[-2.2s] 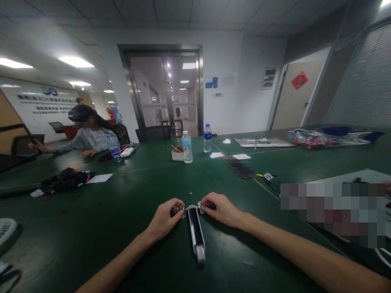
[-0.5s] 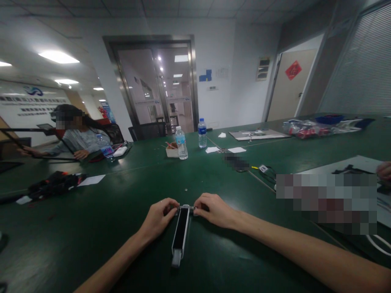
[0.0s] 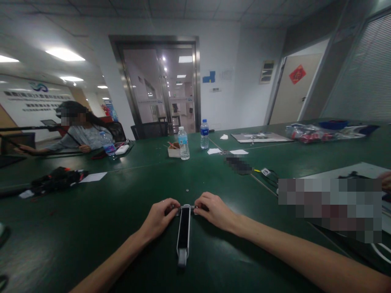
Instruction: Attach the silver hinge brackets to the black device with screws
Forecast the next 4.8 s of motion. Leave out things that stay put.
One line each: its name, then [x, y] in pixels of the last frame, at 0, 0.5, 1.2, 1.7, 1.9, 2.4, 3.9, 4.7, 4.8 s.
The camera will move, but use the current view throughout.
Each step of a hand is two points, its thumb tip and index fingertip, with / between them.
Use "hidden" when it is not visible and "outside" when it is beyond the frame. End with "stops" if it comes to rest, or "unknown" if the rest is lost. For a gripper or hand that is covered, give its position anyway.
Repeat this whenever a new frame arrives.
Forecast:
right hand: [195, 211]/[195, 209] [194, 211]/[196, 211] [195, 208]/[196, 208] [196, 204]/[195, 207] [197, 207]/[195, 207] [191, 193]/[186, 189] [198, 206]/[196, 205] stops

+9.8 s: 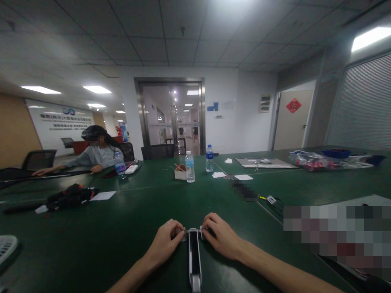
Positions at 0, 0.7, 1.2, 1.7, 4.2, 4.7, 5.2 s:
black device with silver frame: [194, 257] [195, 258] [196, 259] [207, 260] [216, 190] [215, 187] [214, 186]
silver hinge bracket: [184, 235] [184, 236] [184, 237] [188, 242] hidden hidden hidden
left hand: [184, 231]/[184, 234] [184, 233]/[184, 234] [185, 233]/[184, 234] [188, 240]/[186, 240] unknown
right hand: [205, 231]/[203, 231] [205, 232]/[203, 232] [206, 234]/[203, 231] [198, 240]/[194, 230] [213, 188]/[212, 187] [211, 186]/[210, 184] [213, 185]/[211, 181]

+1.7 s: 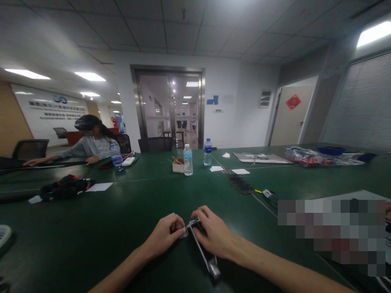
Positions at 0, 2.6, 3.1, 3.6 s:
black device with silver frame: [203, 248] [213, 183] [212, 180] [211, 179]
right hand: [195, 230]/[191, 220] [210, 181]/[209, 180] [208, 179]/[207, 177] [210, 178]/[208, 174]

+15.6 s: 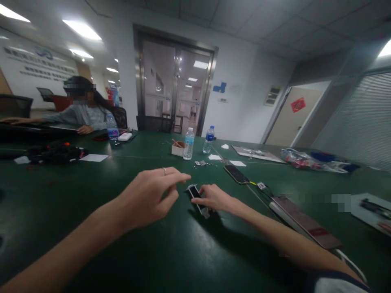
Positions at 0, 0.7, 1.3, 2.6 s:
black device with silver frame: [199, 200] [187, 224] stops
pile of loose brackets and screws: [201, 164] [197, 180] [193, 196] [193, 196]
left hand: [176, 189]/[190, 182] [189, 213]/[189, 201] [190, 215]/[188, 202] [188, 212]/[189, 202]

